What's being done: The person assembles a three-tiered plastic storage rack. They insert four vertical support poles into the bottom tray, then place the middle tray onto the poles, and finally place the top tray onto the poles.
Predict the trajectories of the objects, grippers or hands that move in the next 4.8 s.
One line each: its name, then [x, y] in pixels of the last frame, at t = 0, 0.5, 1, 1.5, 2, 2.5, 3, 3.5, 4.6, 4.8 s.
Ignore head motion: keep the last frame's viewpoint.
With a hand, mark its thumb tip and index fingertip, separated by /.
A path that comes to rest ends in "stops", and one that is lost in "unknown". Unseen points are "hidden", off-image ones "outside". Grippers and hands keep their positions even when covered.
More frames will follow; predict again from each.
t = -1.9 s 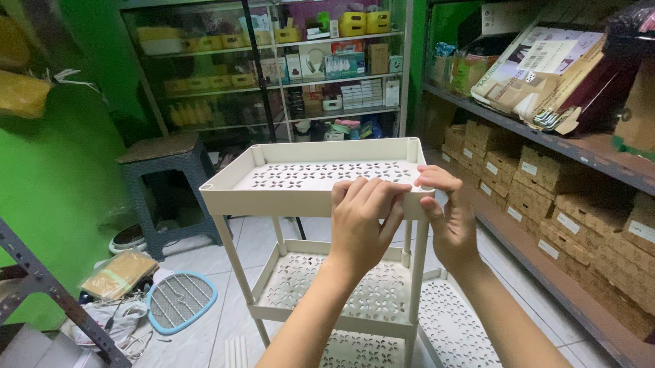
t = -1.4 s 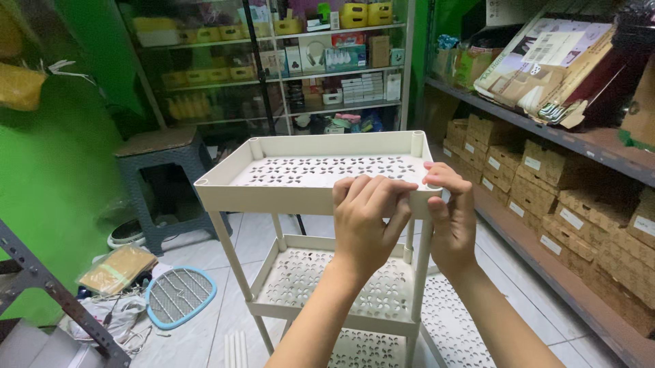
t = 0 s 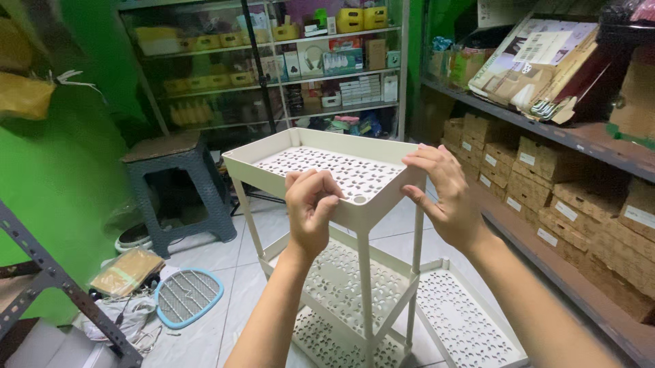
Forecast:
cream plastic tiered storage rack: [336, 261] [334, 259] [336, 262] [332, 264] [337, 268] [340, 271] [341, 273] [343, 268] [367, 244] [367, 244]
left hand: [338, 200]/[336, 200] [310, 192]/[314, 197] [341, 191]/[324, 200] [315, 199]/[302, 203] [364, 205]/[366, 179] [363, 203]/[367, 186] [363, 206]/[368, 189] [367, 198]/[372, 178] [273, 256]/[269, 231] [235, 290]/[232, 268]
right hand: [404, 188]/[407, 163] [380, 195]/[390, 174] [354, 200]/[361, 179] [364, 206]/[371, 184] [379, 195]/[376, 183] [390, 201]/[391, 189] [396, 203]/[397, 189] [375, 220]/[393, 182] [345, 245]/[348, 236] [296, 296]/[293, 285]

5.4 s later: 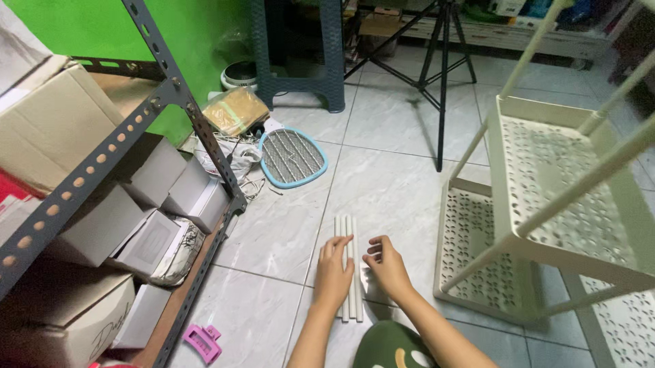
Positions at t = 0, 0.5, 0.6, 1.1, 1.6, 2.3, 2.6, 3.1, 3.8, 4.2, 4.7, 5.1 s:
cream plastic tiered storage rack: [553, 184] [553, 184] [553, 184] [553, 184] [553, 184] [553, 184] [553, 184] [511, 171] [512, 176] [520, 171] [516, 175] [513, 177]
cream plastic support pole: [357, 269] [357, 266] [356, 266] [364, 252] [375, 196] outside hidden hidden hidden hidden hidden hidden
left hand: [351, 261]/[350, 237] [353, 270]/[348, 251] [353, 270]/[348, 251] [356, 270]/[349, 248] [376, 237]/[364, 210] [595, 141]/[583, 104] outside outside outside outside outside outside
right hand: [364, 256]/[372, 243] [357, 258]/[365, 248] [354, 256]/[361, 249] [360, 241]/[366, 233] [371, 190]/[374, 175] [647, 110]/[622, 74] unknown

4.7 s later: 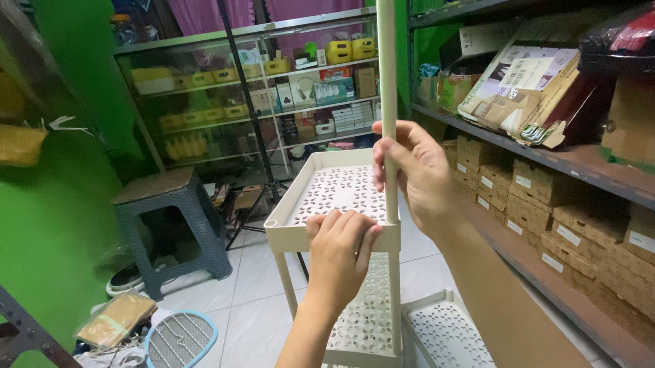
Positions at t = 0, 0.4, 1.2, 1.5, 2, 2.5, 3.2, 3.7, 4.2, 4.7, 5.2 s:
cream plastic support pole: [389, 107] [391, 112] [387, 116] [390, 118] [390, 122] [385, 128] [385, 137] [386, 140] [393, 143] [367, 145] [367, 145]
left hand: [379, 227]/[372, 230] [378, 228]/[372, 233] [376, 229]/[369, 233] [377, 229]/[373, 235] [376, 229]/[370, 233] [374, 229]/[369, 234] [377, 228]/[372, 233] [378, 229]/[372, 235] [396, 235]/[379, 232] [397, 249]/[369, 223] [379, 255]/[353, 228]
right hand: [391, 141]/[383, 142] [407, 126]/[393, 157] [397, 126]/[380, 160] [410, 120]/[400, 163] [400, 146]/[382, 173] [406, 138]/[392, 177] [404, 125]/[391, 159] [406, 127]/[399, 163] [417, 126]/[402, 161] [392, 186]/[377, 193] [376, 225]/[377, 212]

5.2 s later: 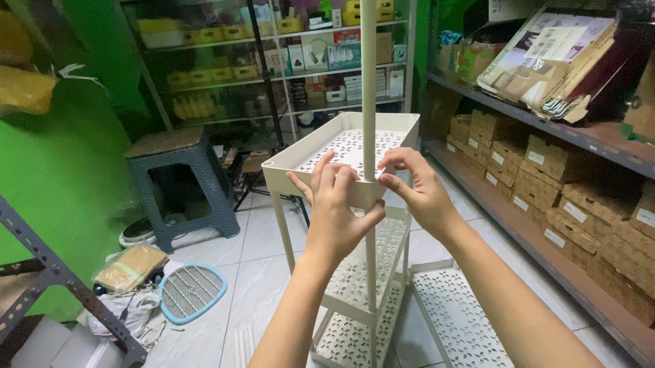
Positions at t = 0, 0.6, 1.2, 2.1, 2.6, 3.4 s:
cream plastic tiered storage rack: [356, 250] [350, 244] [350, 238] [361, 237] [359, 241] [348, 245]
left hand: [381, 208]/[357, 181] [353, 211]/[333, 183] [369, 206]/[381, 174] [349, 187]/[349, 159] [335, 186]/[337, 166] [353, 173]/[358, 171]
right hand: [380, 179]/[381, 167] [353, 183]/[362, 173] [390, 169]/[394, 145] [365, 177]/[377, 158] [395, 173]/[407, 157] [417, 181]/[425, 171]

